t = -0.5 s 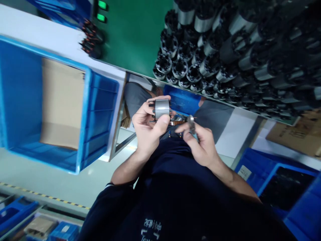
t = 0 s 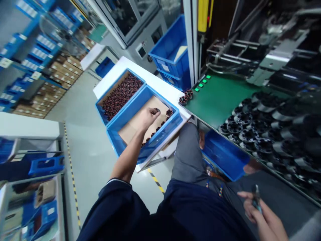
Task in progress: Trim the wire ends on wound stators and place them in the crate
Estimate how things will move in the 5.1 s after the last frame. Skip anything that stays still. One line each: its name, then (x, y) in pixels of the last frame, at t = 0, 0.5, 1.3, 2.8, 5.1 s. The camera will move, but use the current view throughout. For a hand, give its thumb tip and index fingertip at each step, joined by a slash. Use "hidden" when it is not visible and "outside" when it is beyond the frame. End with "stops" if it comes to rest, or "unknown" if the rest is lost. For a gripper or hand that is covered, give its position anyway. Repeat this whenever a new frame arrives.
copper-wound stator: (155, 112) (165, 112) (165, 117) stops
copper-wound stator: (184, 101) (184, 101) (228, 144) (240, 178) (150, 123)
wire cutters with teal handles: (256, 199) (231, 192) (264, 208) (289, 206) hidden
left hand: (159, 113)/(158, 115) (169, 111)/(169, 108) (247, 163)/(229, 153) (251, 186)/(248, 181) (154, 124)/(153, 125)
right hand: (243, 201)/(238, 195) (223, 192)/(217, 188) (246, 196)/(233, 186) (257, 196)/(257, 199) unknown

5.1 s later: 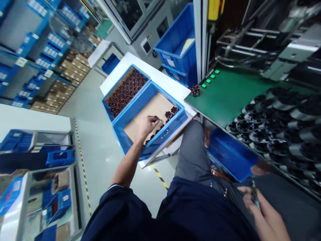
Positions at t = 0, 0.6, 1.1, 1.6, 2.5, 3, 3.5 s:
copper-wound stator: (154, 120) (164, 119) stops
copper-wound stator: (195, 90) (195, 90) (193, 89) (249, 179) (256, 173) (248, 170) (252, 177)
wire cutters with teal handles: hidden (236, 189) (236, 201) outside outside (274, 222) (269, 210)
left hand: (158, 120)/(158, 122) (166, 110)/(165, 108) (197, 95)/(196, 94) (275, 207)/(260, 188) (273, 195)/(255, 186) (276, 192)/(273, 175) (283, 203)/(271, 185)

